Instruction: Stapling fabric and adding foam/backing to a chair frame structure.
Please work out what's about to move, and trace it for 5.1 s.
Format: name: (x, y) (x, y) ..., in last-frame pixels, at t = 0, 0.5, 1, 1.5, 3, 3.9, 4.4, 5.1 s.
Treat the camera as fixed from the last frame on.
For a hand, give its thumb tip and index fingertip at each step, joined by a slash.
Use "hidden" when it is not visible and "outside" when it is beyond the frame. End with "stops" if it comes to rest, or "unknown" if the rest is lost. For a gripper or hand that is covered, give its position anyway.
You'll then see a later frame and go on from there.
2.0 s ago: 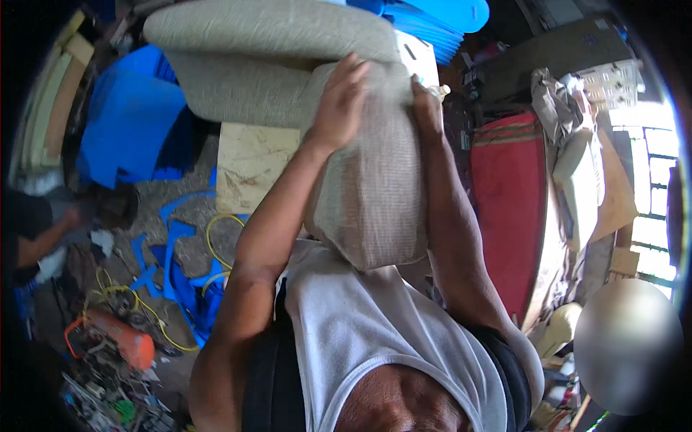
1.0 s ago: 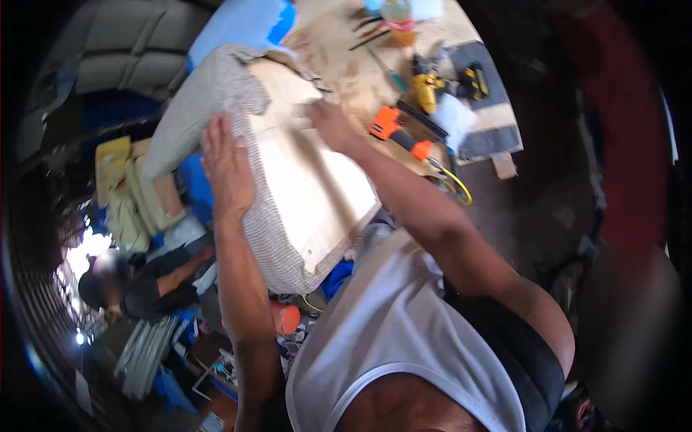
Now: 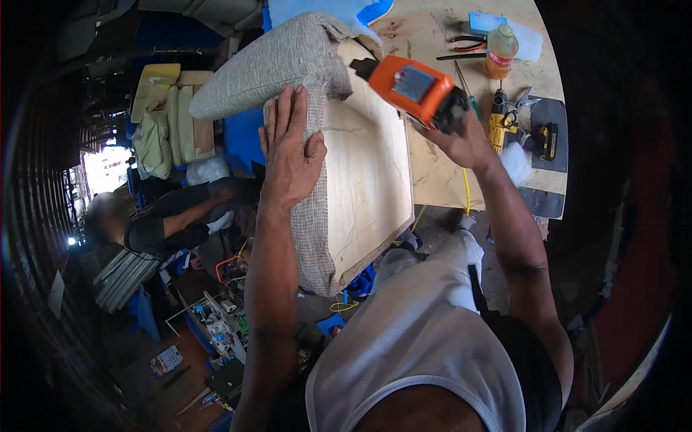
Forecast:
grey upholstered wooden chair: (324, 146) (328, 142) (330, 146) (330, 147) (310, 159) (301, 147) (299, 147) (314, 156)
orange pneumatic staple gun: (413, 92) (369, 73) (373, 87) (376, 88) (399, 216) stops
left hand: (316, 137)/(302, 90) (316, 141)/(300, 92) (320, 144)/(299, 92) (323, 144)/(297, 91) (212, 137)/(246, 101) (269, 178)/(289, 122) (316, 144)/(310, 92) (333, 156)/(326, 118)
right hand: (413, 125)/(416, 103) (373, 103)/(380, 84) (380, 122)/(391, 98) (381, 122)/(385, 93) (379, 147)/(375, 151) (364, 133)/(385, 141) (361, 141)/(366, 150) (345, 147)/(345, 159)

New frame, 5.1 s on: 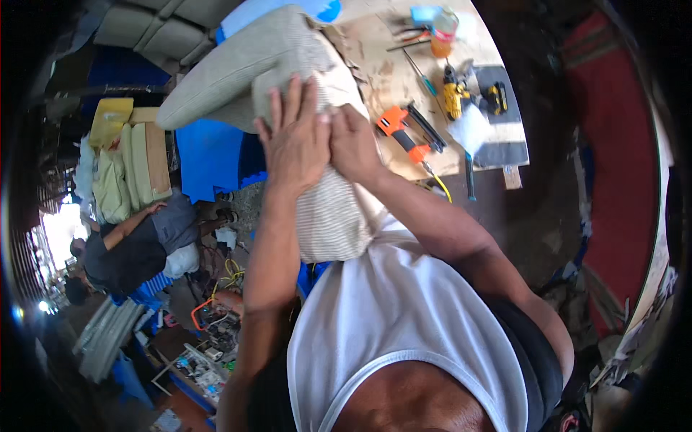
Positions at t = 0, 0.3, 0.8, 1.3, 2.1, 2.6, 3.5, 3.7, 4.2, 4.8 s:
grey upholstered wooden chair: (303, 119) (321, 114) (314, 118) (320, 117) (320, 114) (322, 117) (289, 126) stops
orange pneumatic staple gun: (407, 132) (410, 120) (405, 125) (391, 80) (384, 109) (402, 128) hidden hidden (409, 121) (409, 121)
left hand: (322, 115)/(312, 82) (310, 124)/(292, 87) (310, 137)/(290, 94) (312, 135)/(291, 87) (317, 142)/(291, 85) (306, 125)/(289, 88) (254, 139)/(283, 98) (255, 164)/(279, 113) (341, 235)/(331, 156) (351, 148)/(326, 100)
right hand: (331, 110)/(329, 126) (389, 135)/(397, 127) (399, 145)/(405, 137) (389, 110)/(388, 117) (388, 138)/(380, 136) (399, 150)/(401, 129) (351, 120)/(383, 127) (356, 129)/(379, 125) (356, 138)/(363, 145) (374, 132)/(376, 131)

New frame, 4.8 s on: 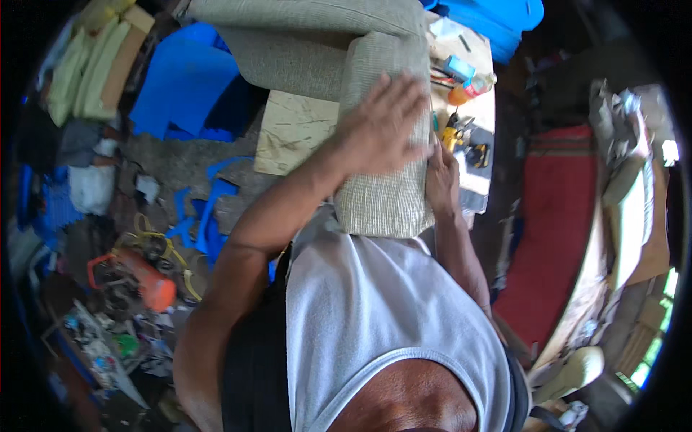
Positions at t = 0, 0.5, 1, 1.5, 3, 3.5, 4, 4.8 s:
grey upholstered wooden chair: (362, 92) (360, 96) (376, 93) hidden (400, 94) (400, 105) (403, 111) (388, 116)
orange pneumatic staple gun: (422, 144) (422, 144) (422, 144) (422, 144) (424, 137) (428, 157) (400, 156) (440, 182)
left hand: (425, 143)/(424, 94) (359, 108)/(363, 72) (403, 78)/(401, 48) unknown
right hand: (435, 140)/(423, 139) (450, 145)/(438, 138) (428, 137)/(408, 146) (386, 149)/(392, 143) (436, 159)/(419, 161) (439, 183)/(426, 178) (395, 176)/(405, 154) (443, 161)/(415, 160)

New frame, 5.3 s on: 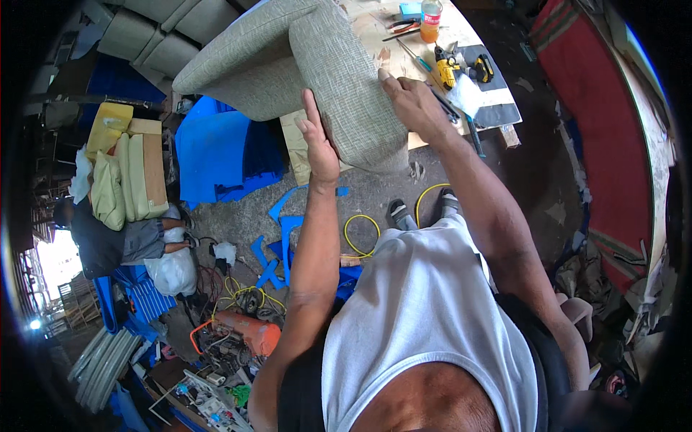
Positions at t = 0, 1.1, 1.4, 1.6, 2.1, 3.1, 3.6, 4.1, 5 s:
grey upholstered wooden chair: (324, 70) (338, 68) (350, 62) (353, 54) (351, 60) (347, 57) (366, 57) (373, 62) (360, 73)
orange pneumatic staple gun: (446, 108) (446, 108) (421, 103) (420, 107) (422, 85) (436, 91) (455, 101) (458, 123) (456, 106)
left hand: (295, 123)/(314, 90) (374, 111)/(355, 82) (374, 120)/(354, 84) (378, 123)/(350, 86) (367, 125)/(341, 81) (371, 133)/(347, 78) (388, 151)/(371, 116) (385, 145)/(384, 125) (374, 162)/(386, 139)
right hand: (383, 76)/(392, 94) (382, 108)/(378, 123) (409, 130)/(418, 118) (419, 123)/(422, 116) (423, 109)/(425, 106) (440, 118)/(425, 128) (453, 115)/(436, 126) (460, 139)/(449, 151) (460, 133)/(444, 139)

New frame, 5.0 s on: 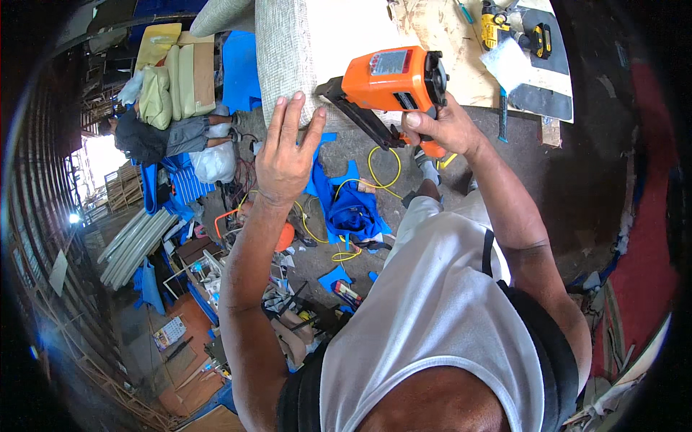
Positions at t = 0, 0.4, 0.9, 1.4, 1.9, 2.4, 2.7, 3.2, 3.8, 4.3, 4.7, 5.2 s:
grey upholstered wooden chair: (308, 38) (308, 44) (310, 45) (308, 45) (307, 40) (313, 17) (295, 16) (353, 4) (347, 16) (291, 65) (295, 77) (293, 44)
orange pneumatic staple gun: (389, 89) (383, 98) (383, 109) (390, 110) (374, 75) (413, 87) (448, 73) hidden hidden (437, 64) stops
left hand: (307, 132)/(321, 112) (308, 130)/(323, 113) (257, 70)/(253, 49) (273, 69)/(273, 50) (274, 73)/(273, 53) (275, 73)/(273, 53) (309, 68)/(290, 33) (350, 58)/(354, 30) (331, 96)/(334, 81) (276, 161)/(248, 135) (225, 130)/(246, 121) (236, 146)/(258, 132)
right hand: (401, 120)/(398, 118) (397, 128)/(396, 120) (395, 136)/(394, 127) (404, 136)/(404, 128) (391, 102)/(391, 101) (416, 110)/(416, 109) (450, 105)/(455, 74) (457, 97)/(459, 79) (426, 80)/(427, 70) (408, 47)/(410, 51) (396, 35)/(384, 44) (447, 16)/(435, 12)

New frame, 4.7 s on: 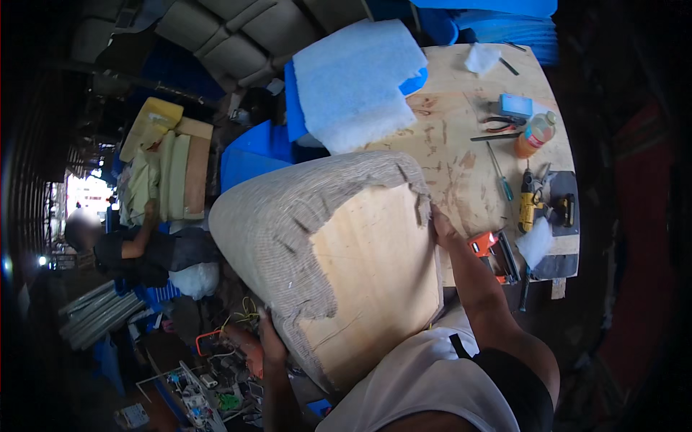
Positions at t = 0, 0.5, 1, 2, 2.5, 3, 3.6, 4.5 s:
grey upholstered wooden chair: (335, 259) (348, 232) (381, 170) (374, 184) (374, 184) (368, 170) (419, 184) (432, 176)
black backing fabric: hidden hidden (284, 221) (284, 221) (284, 221) (284, 221) (284, 221) (370, 177)
left hand: (257, 314)/(276, 301) (259, 320)/(280, 302) (293, 200)/(318, 193) (309, 339)/(313, 337) (327, 360)/(330, 355) (275, 290)/(275, 290) (341, 177)/(342, 181) (370, 231)/(373, 233)
right hand: (428, 202)/(412, 209) (504, 215)/(490, 204) (507, 173)/(503, 165) (426, 281)/(430, 280) (352, 269)/(355, 265) (278, 152)/(276, 134) (380, 93)/(412, 95) (408, 70)/(432, 67)

